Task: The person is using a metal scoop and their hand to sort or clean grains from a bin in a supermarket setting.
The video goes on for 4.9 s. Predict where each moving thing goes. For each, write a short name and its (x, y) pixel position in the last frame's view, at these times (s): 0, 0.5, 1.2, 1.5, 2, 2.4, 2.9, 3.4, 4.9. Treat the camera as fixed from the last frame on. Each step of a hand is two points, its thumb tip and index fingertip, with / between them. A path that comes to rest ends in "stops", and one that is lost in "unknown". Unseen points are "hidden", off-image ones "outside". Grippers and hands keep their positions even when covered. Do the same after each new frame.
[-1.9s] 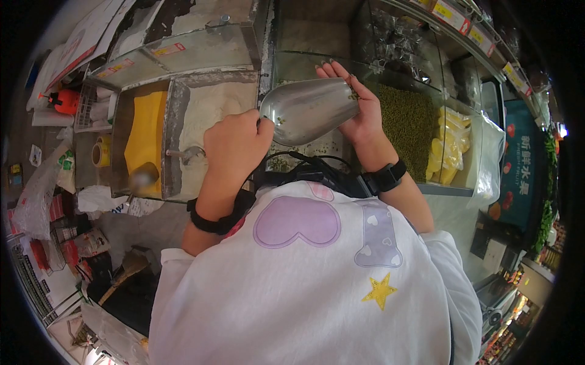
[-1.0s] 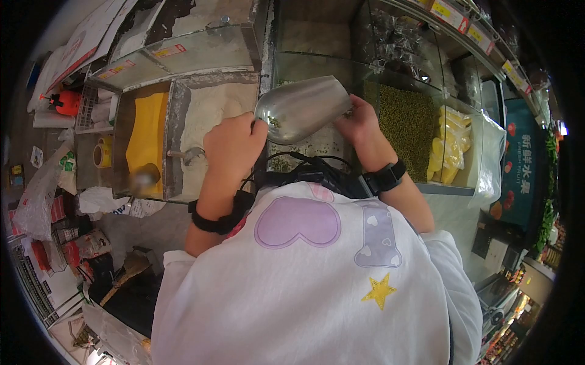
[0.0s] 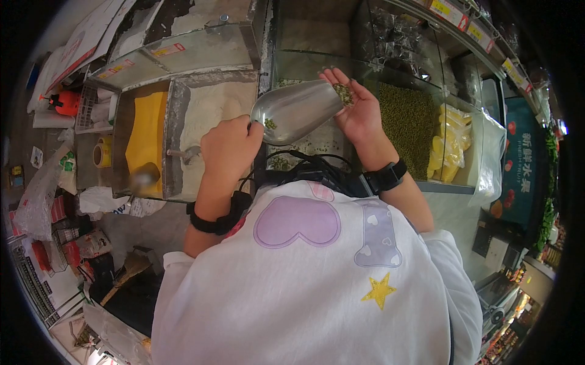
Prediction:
right hand: (354, 78)/(333, 68) (352, 78)/(331, 67) (349, 78)/(329, 68) (349, 78)/(328, 69) (348, 77)/(327, 69) (348, 78)/(326, 69) (345, 79)/(326, 70) (347, 83)/(330, 69) (364, 76)/(347, 62)

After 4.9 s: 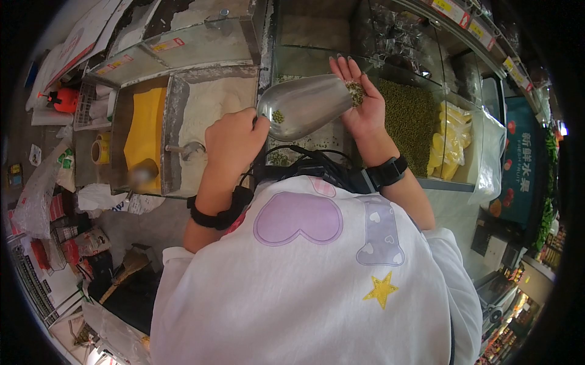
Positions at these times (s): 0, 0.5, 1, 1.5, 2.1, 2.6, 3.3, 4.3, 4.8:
metal scoop: (303, 106) (305, 107) (304, 106) (306, 106) (304, 111) (298, 110) (293, 111) stops
handful of mixed beans and grains: (356, 93) (355, 93) (354, 93) (354, 93) hidden hidden (340, 106) stops
small pile of green mung beans: (278, 117) (279, 117) (279, 115) (281, 116) (278, 123) (271, 119) (283, 114) (301, 110) (307, 106)
left hand: (262, 117)/(251, 124) (264, 117)/(252, 124) (263, 116)/(252, 123) (266, 115)/(254, 123) (262, 118)/(251, 126) (256, 115)/(243, 124) (250, 111)/(236, 121) (252, 118)/(238, 125) (248, 116)/(235, 127)
right hand: (365, 71)/(348, 56) (361, 70)/(342, 56) (359, 70)/(338, 57) (358, 71)/(337, 58) (344, 83)/(328, 76) (343, 85)/(330, 82) (337, 87)/(323, 83) (340, 84)/(320, 81) (336, 82)/(316, 81)

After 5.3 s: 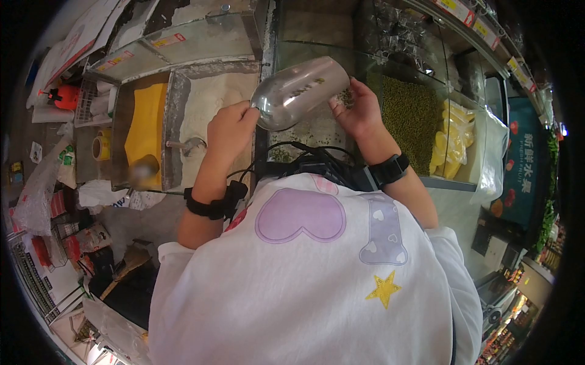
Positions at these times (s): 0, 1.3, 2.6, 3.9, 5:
metal scoop: (298, 92) (305, 100) (308, 100) (308, 105) (298, 99)
small pile of green mung beans: (303, 89) (276, 106) (280, 105) (283, 118) (271, 107)
left hand: (254, 109)/(252, 116) (258, 103)/(249, 107) (263, 102)/(253, 106) (264, 107)/(254, 115) (252, 106)/(240, 116)

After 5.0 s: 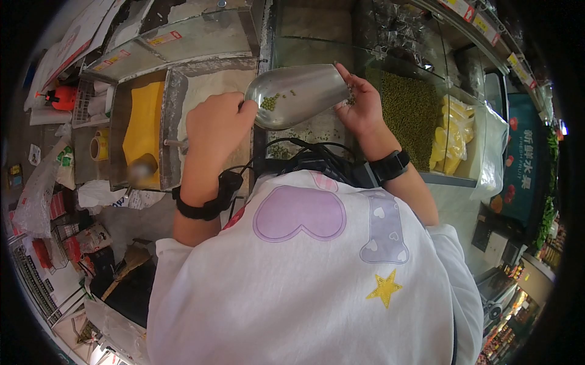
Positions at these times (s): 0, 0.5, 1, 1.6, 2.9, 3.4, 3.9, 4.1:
metal scoop: (296, 95) (288, 104) (297, 103) (297, 102) (305, 101) (293, 94) (301, 106) (302, 106)
handful of mixed beans and grains: (350, 96) (342, 89) (343, 87) (343, 88) hidden (362, 92) (356, 89) (354, 88)
small pile of green mung beans: (269, 103) (266, 114) (274, 110) (274, 108) (283, 108) (269, 108) (274, 112) (274, 111)
left hand: (249, 102)/(238, 113) (246, 113)/(237, 122) (256, 111)/(246, 120) (257, 110)/(246, 118) (265, 109)/(256, 117) (249, 110)/(244, 119) (258, 115)/(248, 122) (260, 112)/(249, 120)
right hand: (351, 77)/(338, 64) (356, 76)/(336, 66) (353, 72)/(330, 60) (350, 71)/(324, 62) (345, 72)/(321, 65) (372, 70)/(364, 64) (367, 65)/(343, 47) (367, 65)/(340, 49)

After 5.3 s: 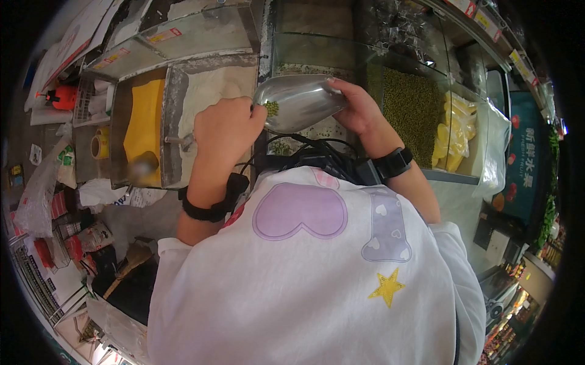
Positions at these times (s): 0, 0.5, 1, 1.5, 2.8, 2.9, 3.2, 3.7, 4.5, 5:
metal scoop: (299, 102) (287, 98) (283, 93) (297, 102) (304, 103) (304, 103) (304, 103) (302, 100) (303, 93) (303, 101)
left hand: (257, 105)/(244, 114) (245, 105)/(234, 115) (237, 108)/(231, 117) (254, 110)/(245, 117) (264, 108)/(253, 115) unknown
right hand: (331, 78)/(321, 76) (345, 74)/(332, 69) (365, 67)/(344, 55) (354, 73)/(331, 65) (352, 68)/(326, 60) (352, 68)/(326, 60) (349, 68)/(324, 61) (342, 81)/(325, 61) (358, 74)/(338, 68) (357, 70)/(331, 61)

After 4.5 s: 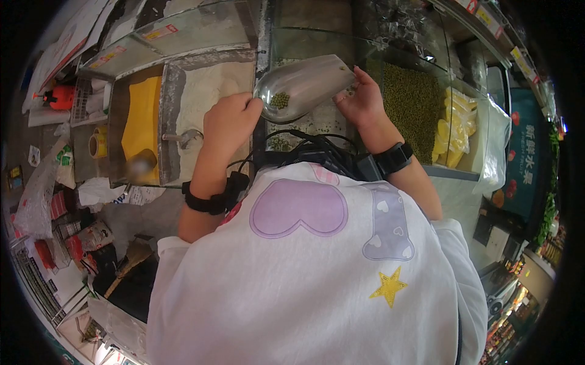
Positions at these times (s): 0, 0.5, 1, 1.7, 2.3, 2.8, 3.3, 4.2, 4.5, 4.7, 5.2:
metal scoop: (302, 88) (302, 97) (303, 96) (303, 94) (305, 92) (306, 93) (306, 94) (298, 93) (297, 101) (296, 98) (297, 89)
handful of mixed beans and grains: (350, 91) (349, 83) (351, 83) (351, 83) (353, 81) hidden hidden (359, 86) (351, 86) (349, 79) (349, 75)
small pile of green mung beans: (280, 100) (277, 105) (279, 103) (277, 101) (282, 100) (282, 101) (282, 103) (278, 105) (275, 112) (275, 109) (277, 99)
right hand: (358, 69)/(337, 63) (357, 65)/(330, 56) (355, 63)/(328, 55) (354, 63)/(328, 53) (356, 60)/(333, 50) (356, 62)/(332, 51) (354, 63)/(332, 53) (367, 70)/(354, 61) (361, 73)/(345, 64) (362, 66)/(344, 55) (363, 62)/(343, 48)

